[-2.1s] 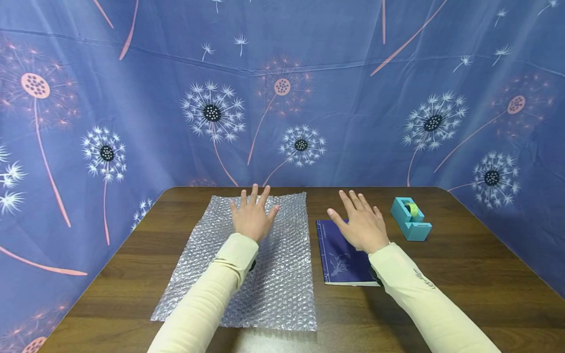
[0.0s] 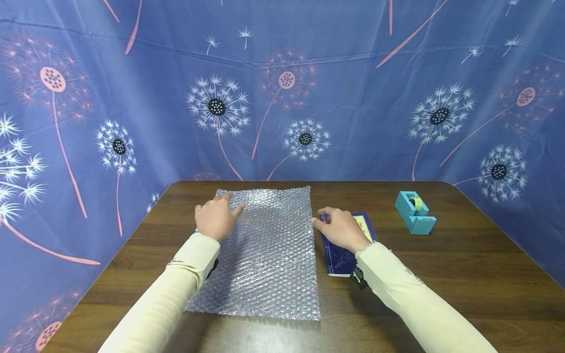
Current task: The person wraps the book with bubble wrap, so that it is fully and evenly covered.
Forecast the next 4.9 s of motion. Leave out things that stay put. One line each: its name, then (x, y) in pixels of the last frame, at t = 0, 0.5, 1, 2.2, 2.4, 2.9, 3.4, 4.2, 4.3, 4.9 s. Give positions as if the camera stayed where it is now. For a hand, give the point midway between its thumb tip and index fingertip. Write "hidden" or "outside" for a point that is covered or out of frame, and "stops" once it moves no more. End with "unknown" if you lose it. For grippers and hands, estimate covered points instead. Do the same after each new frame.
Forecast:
left hand: (241, 201) (224, 209) (210, 224) (209, 246) (211, 246) (213, 244) (212, 237) (267, 225) (275, 225) (311, 231)
right hand: (321, 217) (318, 225) (314, 234) (310, 255) (312, 256) (314, 264) (317, 252) (347, 234) (350, 233) (371, 232)

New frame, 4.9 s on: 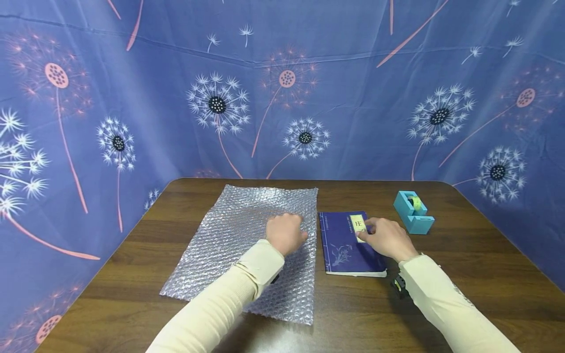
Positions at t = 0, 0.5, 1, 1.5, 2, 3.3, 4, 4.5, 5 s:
dark blue book: (349, 242) (349, 242) (350, 242) (350, 242) (351, 242) (354, 235) (353, 234) (341, 232) (320, 230)
left hand: (310, 230) (322, 234) (326, 240) (332, 241) (334, 242) (336, 239) (333, 239) (320, 233) (300, 229)
right hand: (370, 231) (379, 239) (377, 244) (378, 243) (378, 240) (378, 239) (381, 234) (370, 232) (348, 230)

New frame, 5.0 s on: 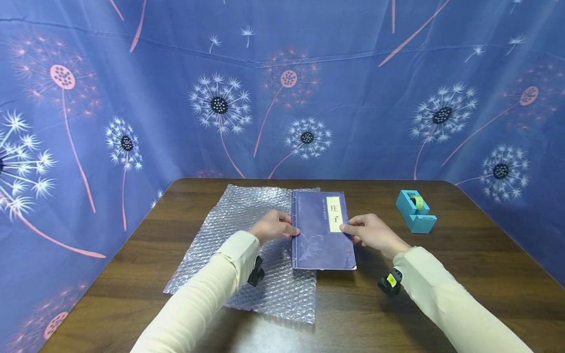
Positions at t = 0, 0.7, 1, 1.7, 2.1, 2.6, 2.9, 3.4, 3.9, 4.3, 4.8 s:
clear bubble wrap sheet: (263, 248) (263, 248) (263, 248) (263, 248) (263, 248) (263, 248) (263, 248) (263, 248) (263, 272) (275, 274) (289, 275)
dark blue book: (321, 229) (293, 226) (284, 226) (267, 228) (263, 230) (263, 233) (262, 236) (262, 236) (266, 236) (277, 238) (290, 239)
left hand: (302, 229) (273, 228) (265, 227) (247, 230) (246, 234) (247, 237) (246, 233) (243, 241) (247, 246) (258, 247) (272, 248)
right hand: (350, 229) (321, 227) (310, 228) (294, 233) (290, 237) (290, 235) (290, 237) (293, 240) (297, 241) (308, 245) (321, 249)

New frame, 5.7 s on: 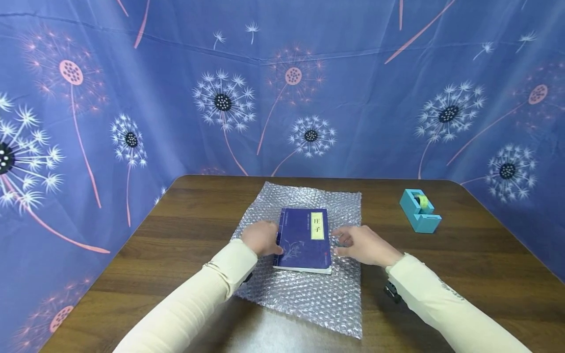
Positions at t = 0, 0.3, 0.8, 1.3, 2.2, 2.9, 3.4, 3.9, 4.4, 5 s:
clear bubble wrap sheet: (301, 275) (301, 275) (302, 273) (299, 244) (298, 236) (298, 236) (297, 236) (288, 234) stops
left hand: (285, 247) (294, 264) (296, 282) (293, 289) (306, 256) (310, 264) unknown
right hand: (340, 250) (351, 275) (359, 291) (346, 275) (344, 261) (362, 237) (357, 245) (336, 231) (327, 243) (322, 248)

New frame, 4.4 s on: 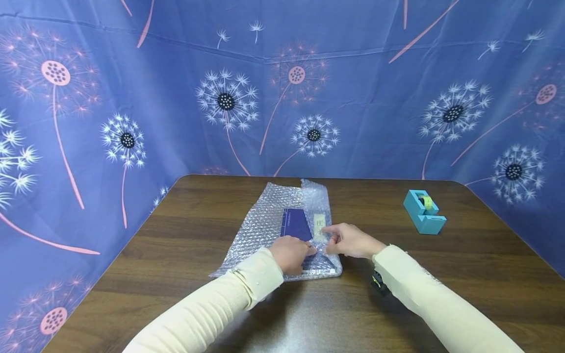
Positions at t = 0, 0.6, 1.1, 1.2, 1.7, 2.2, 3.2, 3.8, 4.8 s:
clear bubble wrap sheet: (288, 233) (288, 233) (289, 234) (289, 234) (286, 236) (284, 236) (299, 238) (308, 235) (307, 233)
left hand: (314, 263) (314, 264) (304, 261) (298, 256) (241, 250) (237, 263) (281, 238) (317, 252) (322, 255)

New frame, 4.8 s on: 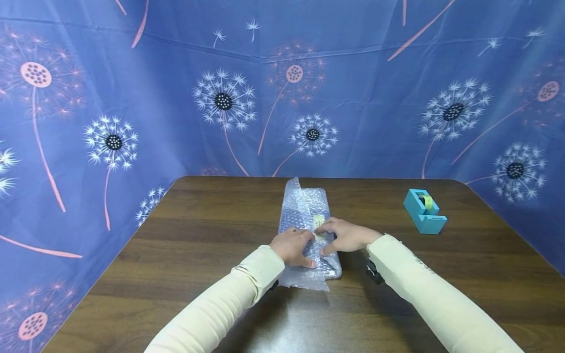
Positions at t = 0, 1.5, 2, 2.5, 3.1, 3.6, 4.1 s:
clear bubble wrap sheet: (305, 233) (309, 238) (310, 246) stops
right hand: (323, 243) (329, 204) (327, 220) (330, 231) (338, 236) (371, 222) (451, 211)

